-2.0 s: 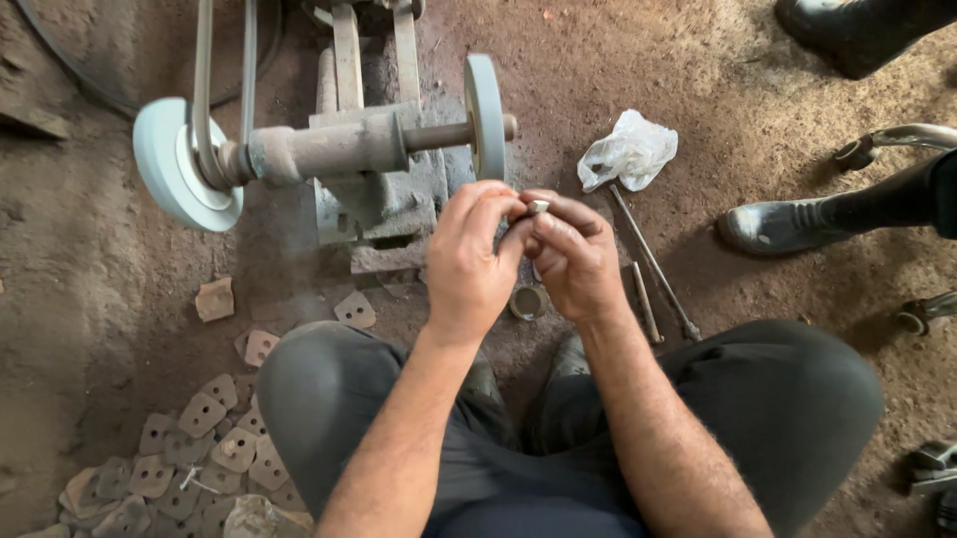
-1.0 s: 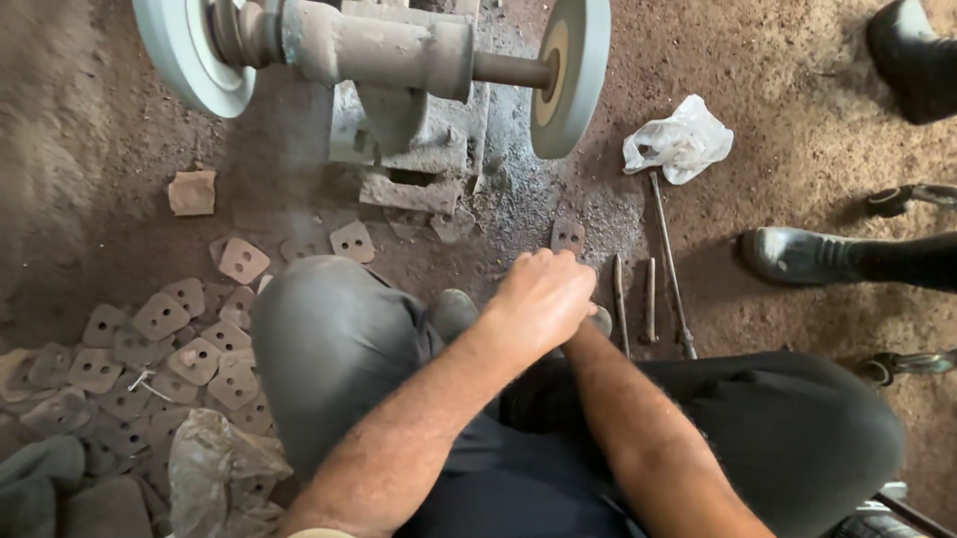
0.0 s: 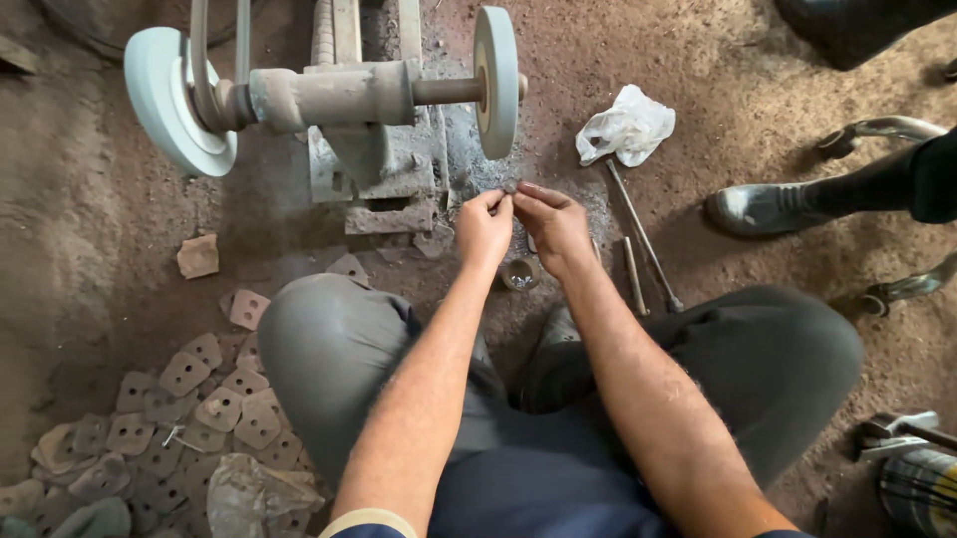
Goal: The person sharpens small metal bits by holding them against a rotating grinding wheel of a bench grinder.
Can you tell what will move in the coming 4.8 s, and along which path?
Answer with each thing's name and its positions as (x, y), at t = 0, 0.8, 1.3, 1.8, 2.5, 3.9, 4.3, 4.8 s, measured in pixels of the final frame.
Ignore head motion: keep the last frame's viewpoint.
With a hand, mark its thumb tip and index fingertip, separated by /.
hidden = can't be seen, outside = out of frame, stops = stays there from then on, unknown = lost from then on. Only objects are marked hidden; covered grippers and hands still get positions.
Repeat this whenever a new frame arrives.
small metal bit: (508, 190) (508, 168) (508, 162) stops
left hand: (510, 193)/(507, 192) (505, 168)/(503, 160) (511, 161)/(509, 154) stops
right hand: (524, 196)/(522, 184) (513, 181)/(509, 175) (508, 178)/(502, 171) (506, 176)/(500, 173) (507, 174)/(501, 171) (507, 174)/(502, 171) (507, 172)/(500, 171) (511, 167)/(499, 170)

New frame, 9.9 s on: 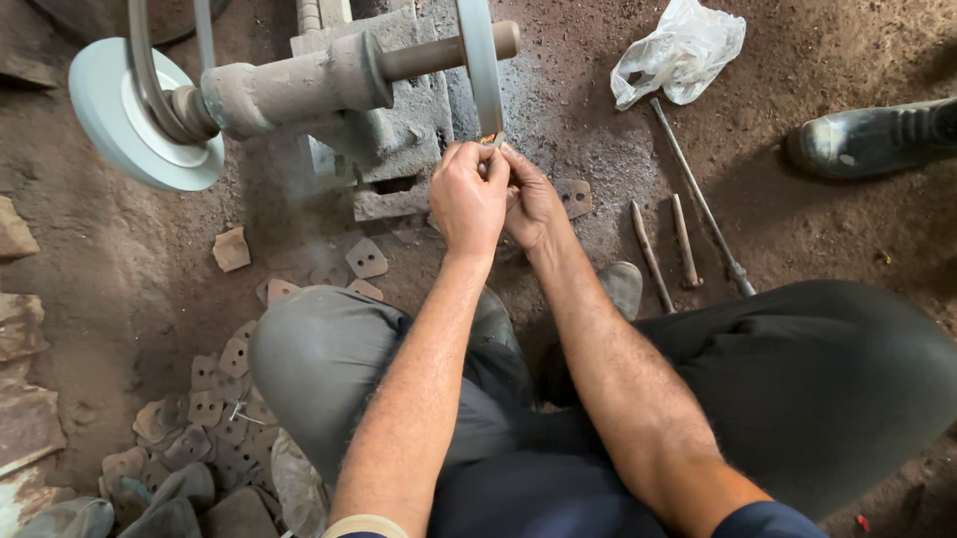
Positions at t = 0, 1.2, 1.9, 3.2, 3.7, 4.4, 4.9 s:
left hand: (497, 154)/(491, 159) (502, 166)/(493, 167) (496, 151)/(492, 147) (495, 154)/(489, 159) (498, 155)/(492, 159) (497, 156)/(491, 159) (530, 184)/(516, 187)
right hand: (507, 147)/(493, 153) (509, 161)/(502, 146) (508, 151)/(499, 147) (505, 150)/(492, 156) (509, 150)/(496, 156) (508, 151)/(497, 153) (554, 179)/(561, 184)

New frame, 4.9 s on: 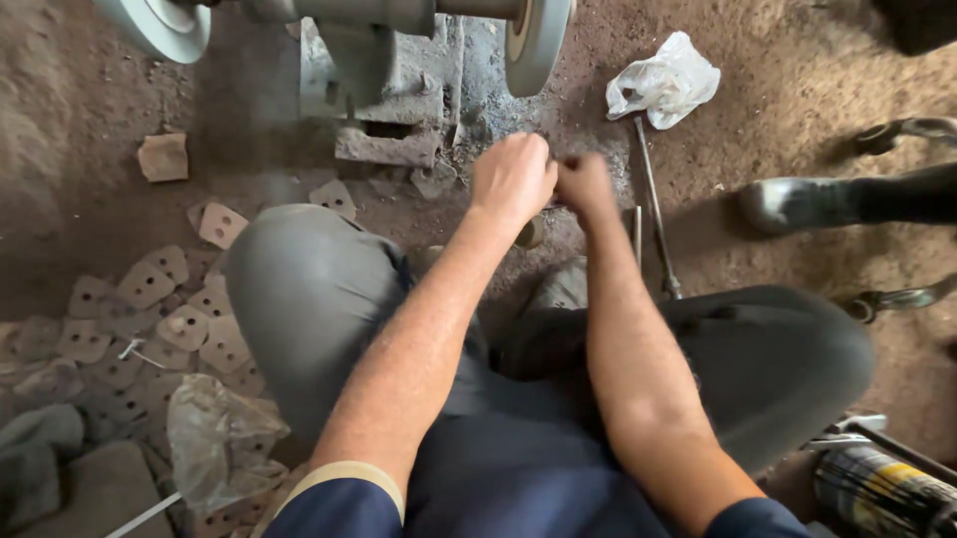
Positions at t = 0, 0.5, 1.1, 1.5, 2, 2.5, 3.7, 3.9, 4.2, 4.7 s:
small metal bit: hidden hidden hidden hidden hidden (538, 165) (527, 124) (531, 117) (534, 111) (537, 103)
left hand: (553, 161)/(537, 161) (563, 192)/(550, 189) (567, 200)/(557, 191) (567, 204)/(554, 193) (558, 198)/(540, 190) (538, 171)/(534, 172) (533, 126)/(528, 122) (537, 116)/(532, 114) (541, 115)/(537, 109) (546, 107)/(541, 106)
right hand: (549, 171)/(552, 177) (514, 226)/(526, 219) (510, 213)/(524, 210) (513, 224)/(525, 221) (521, 221)/(530, 213) (544, 172)/(547, 159) (532, 135)/(526, 128) (534, 128)/(528, 121) (531, 128)/(524, 121) (533, 120)/(522, 116)

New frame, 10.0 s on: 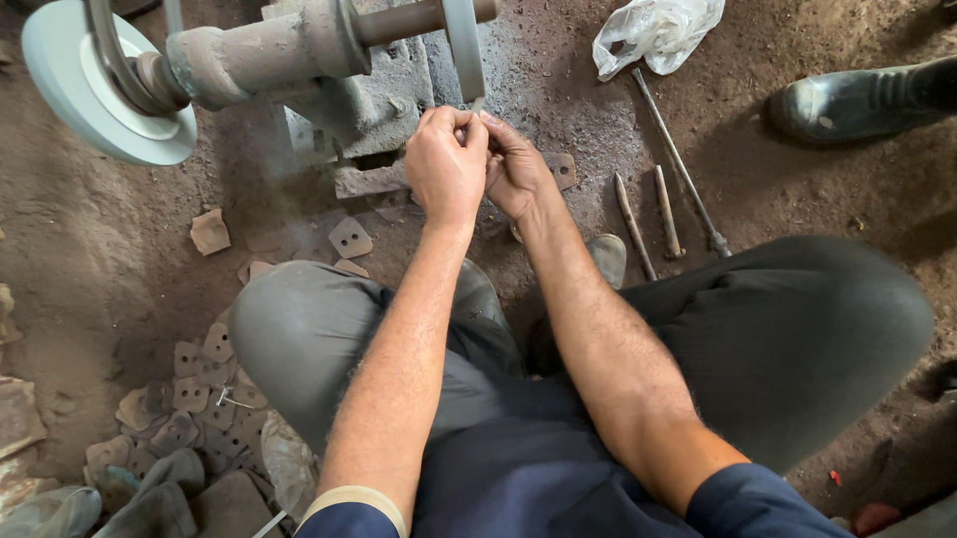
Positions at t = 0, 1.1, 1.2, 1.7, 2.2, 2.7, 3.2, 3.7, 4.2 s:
small metal bit: (478, 108) (481, 110) (485, 117) (493, 113) (492, 111) (531, 188) (524, 175) (515, 159) (505, 140)
left hand: (475, 117)/(470, 127) (483, 121)/(475, 130) (487, 124)/(479, 131) (495, 122)/(482, 128) (490, 127)/(479, 130) (496, 184)/(483, 176) (502, 197)/(505, 191) (518, 207)/(518, 202) (507, 152)/(508, 149)
right hand: (488, 114)/(474, 120) (494, 118)/(478, 123) (497, 123)/(481, 125) (506, 125)/(489, 111) (506, 123)/(489, 112) (535, 185)/(534, 183) (543, 225)/(548, 214) (539, 217)/(546, 204) (518, 145)/(517, 137)

